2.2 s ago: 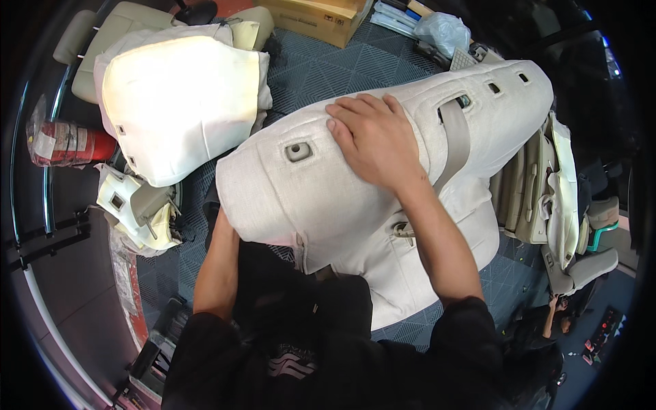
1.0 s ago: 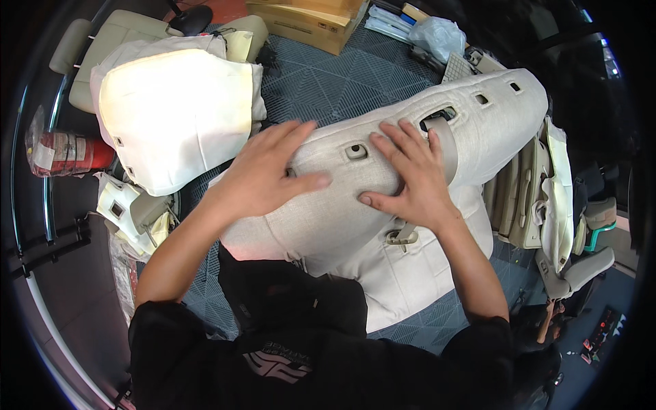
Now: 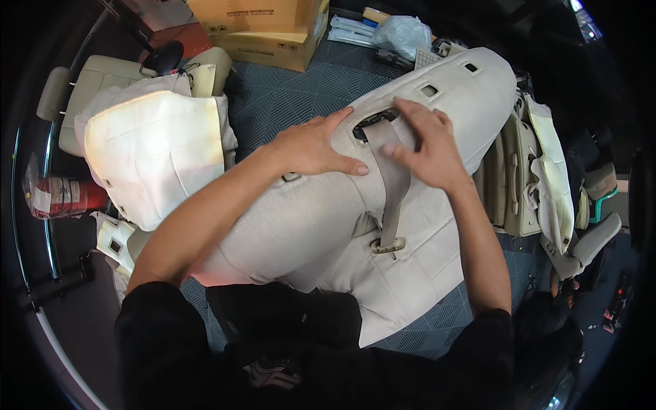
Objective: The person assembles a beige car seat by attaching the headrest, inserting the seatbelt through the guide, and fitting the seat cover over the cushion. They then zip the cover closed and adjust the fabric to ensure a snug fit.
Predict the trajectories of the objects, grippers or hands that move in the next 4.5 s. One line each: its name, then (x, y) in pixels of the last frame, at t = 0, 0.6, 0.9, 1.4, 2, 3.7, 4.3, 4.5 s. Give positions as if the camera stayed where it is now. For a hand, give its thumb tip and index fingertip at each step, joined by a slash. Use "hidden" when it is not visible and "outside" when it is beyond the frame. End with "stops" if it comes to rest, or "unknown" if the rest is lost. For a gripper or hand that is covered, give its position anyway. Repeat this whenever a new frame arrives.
left hand: (362, 175)/(340, 112) (338, 129)/(338, 114) (328, 138)/(327, 120) (319, 145)/(340, 120) (350, 141)/(336, 125) (313, 167)/(330, 133) (349, 132)/(352, 121) (362, 128)/(369, 109)
right hand: (385, 152)/(398, 105) (346, 159)/(355, 120) (341, 158)/(349, 121) (326, 198)/(339, 164) (337, 210)/(347, 169) (332, 201)/(332, 170) (396, 146)/(400, 121) (405, 141)/(410, 117)

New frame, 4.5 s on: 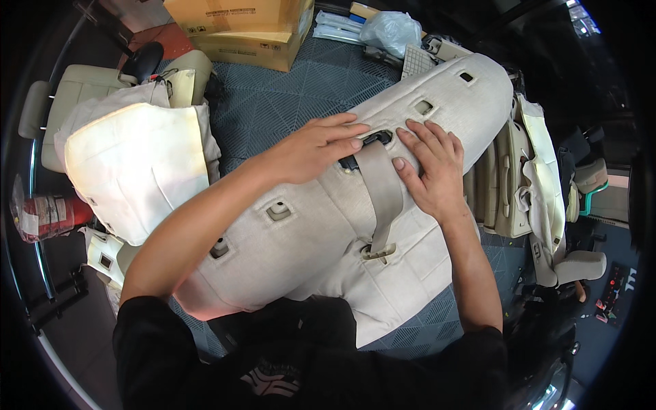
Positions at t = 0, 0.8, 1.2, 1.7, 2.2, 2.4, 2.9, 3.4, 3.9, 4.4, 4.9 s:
beige plastic seatbelt guide: (378, 250) (378, 250) (378, 250) (378, 250) (376, 247) (377, 251) (384, 239) (417, 226) (414, 206) (386, 149) (400, 142)
grey seatbelt with metal latch: (384, 193) (384, 193) (384, 193) (384, 193) (368, 206) (374, 209) (390, 220) (448, 288) (421, 282) (399, 226) (397, 211)
left hand: (353, 147)/(361, 123) (396, 120)/(395, 100) (361, 183)/(360, 123) (318, 208)/(307, 135) (299, 212)/(291, 153) (299, 208)/(289, 152) (297, 207)/(283, 152) (391, 223)/(379, 184) (399, 206)/(395, 176) (382, 149)/(353, 132) (385, 144)/(366, 129)
right hand: (399, 160)/(405, 134) (393, 153)/(405, 122) (389, 156)/(394, 123) (392, 253)/(388, 252) (367, 250)/(365, 249) (364, 254)/(364, 251) (365, 246)/(374, 244) (359, 213)/(388, 217) (436, 203)/(441, 191) (416, 153)/(434, 135) (428, 132)/(452, 109)

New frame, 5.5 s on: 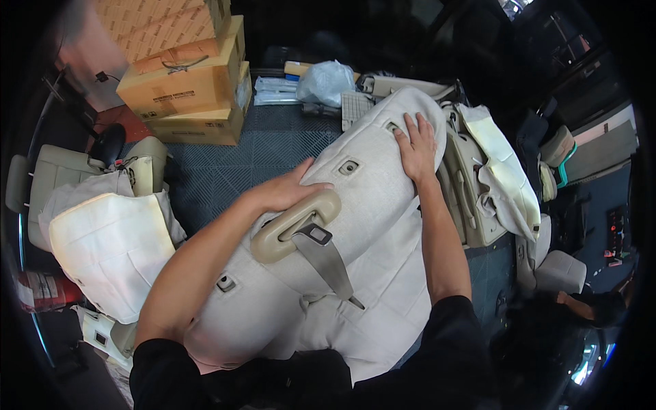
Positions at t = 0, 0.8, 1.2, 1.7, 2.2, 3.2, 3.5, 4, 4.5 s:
beige plastic seatbelt guide: (295, 223) (295, 223) (295, 223) (312, 222) (304, 206) (302, 195) (291, 193) (296, 204) (286, 211)
left hand: (334, 189)/(314, 159) (364, 190)/(352, 142) (363, 185)/(347, 143) (304, 264)/(319, 226) (294, 243)/(299, 202) (298, 209)/(293, 179) (289, 215)/(284, 175) (283, 235)/(281, 182) (294, 232)/(285, 185)
right hand: (397, 131)/(408, 115) (382, 153)/(402, 118) (354, 165)/(389, 118) (351, 164)/(387, 119) (349, 164)/(386, 120) (347, 162)/(382, 119) (347, 162)/(382, 120) (349, 162)/(383, 120) (306, 202)/(300, 188)

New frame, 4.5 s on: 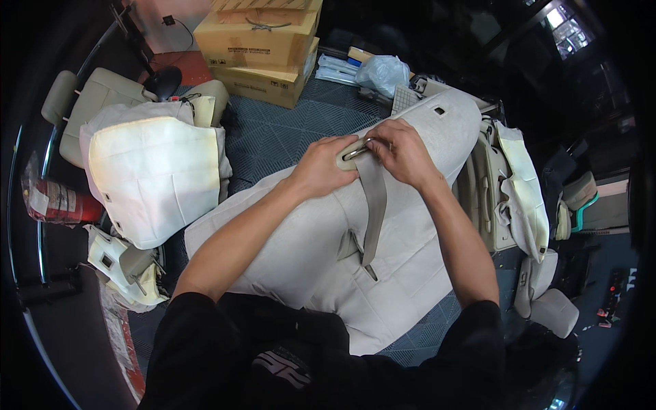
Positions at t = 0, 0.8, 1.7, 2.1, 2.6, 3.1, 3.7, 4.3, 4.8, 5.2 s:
beige plastic seatbelt guide: (356, 153) (386, 195) (359, 159) (362, 154) (362, 152) (351, 158) (343, 164) (340, 166) (337, 168) (350, 165)
grey seatbelt with metal latch: (375, 203) (376, 234) (386, 217) (376, 210) stops
left hand: (355, 173)/(356, 135) (380, 205)/(366, 204) (354, 154)/(341, 142) (353, 154)/(341, 143) (355, 174)/(345, 143) (348, 180)/(332, 147) (348, 187)/(332, 157) (293, 217)/(273, 177) (286, 217)/(263, 182) (275, 233)/(246, 192)
right hand: (374, 148)/(372, 137) (393, 233)/(393, 221) (418, 269)/(414, 292) (397, 271)/(392, 287) (406, 163)/(403, 153) (364, 130)/(365, 130) (325, 116)/(337, 95) (324, 121)/(336, 114) (331, 133)/(339, 120) (380, 125)/(387, 122)

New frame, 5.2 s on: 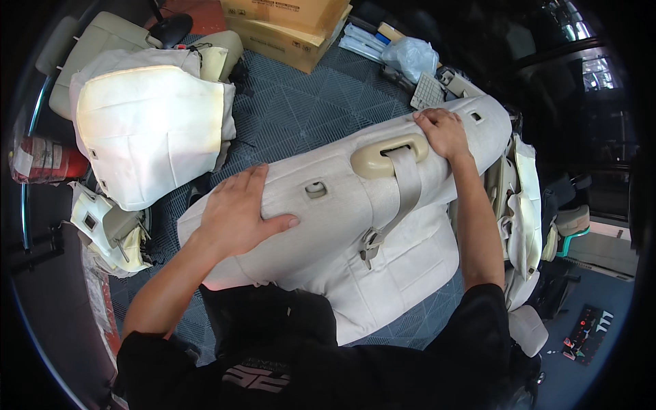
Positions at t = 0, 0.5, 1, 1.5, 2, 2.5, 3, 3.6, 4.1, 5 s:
beige headrest with metal posts: (121, 223) (121, 223) (121, 223) (121, 223) (121, 223) (126, 215) (34, 206) (586, 84) (587, 120) (560, 106)
left hand: (290, 219)/(260, 165) (220, 225)/(203, 195) (214, 227)/(196, 200) (235, 222)/(217, 191) (129, 244)/(121, 244) (124, 233)/(128, 243) (47, 272)/(45, 257) (482, 25)/(474, 51) (528, 73)/(511, 85) (457, 185)/(460, 168)
right hand: (418, 115)/(423, 113) (469, 100)/(467, 99) (444, 136)/(455, 118) (442, 132)/(452, 115) (470, 133)/(470, 118) (487, 144)/(491, 134) (549, 238)/(548, 204) unknown

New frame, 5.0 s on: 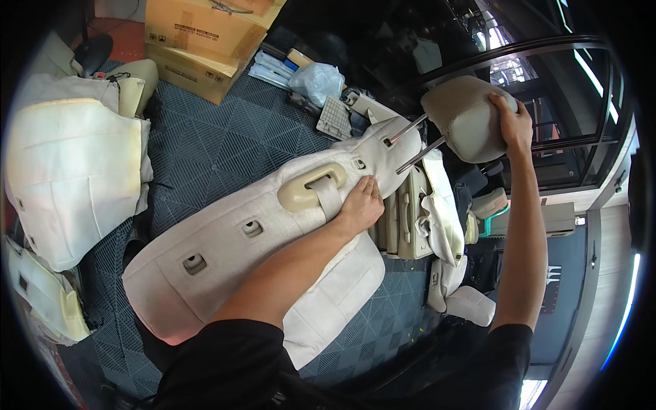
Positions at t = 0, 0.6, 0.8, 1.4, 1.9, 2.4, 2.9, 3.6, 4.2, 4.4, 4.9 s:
beige headrest with metal posts: (468, 118) (457, 115) (460, 121) (424, 117) (414, 124) (419, 125) (420, 120) (387, 145) (394, 120) (394, 120) hidden
left hand: (373, 202)/(374, 186) (376, 202)/(375, 187) (376, 203)/(375, 188) (371, 201)/(371, 186) (364, 201)/(362, 190) (345, 156)/(348, 151) (345, 166)/(357, 151) (291, 159)/(287, 144) (117, 268)/(113, 247) (137, 306)/(130, 284) (259, 326)/(260, 314)
right hand: (494, 96)/(511, 100) (474, 89)/(497, 90) (474, 90)/(499, 99) (446, 75)/(460, 74) (445, 87)/(456, 83) (472, 90)/(456, 94) (470, 83)/(455, 87) (450, 113)/(445, 104) (311, 245)/(323, 236) (276, 266)/(283, 254) (250, 273)/(238, 272)

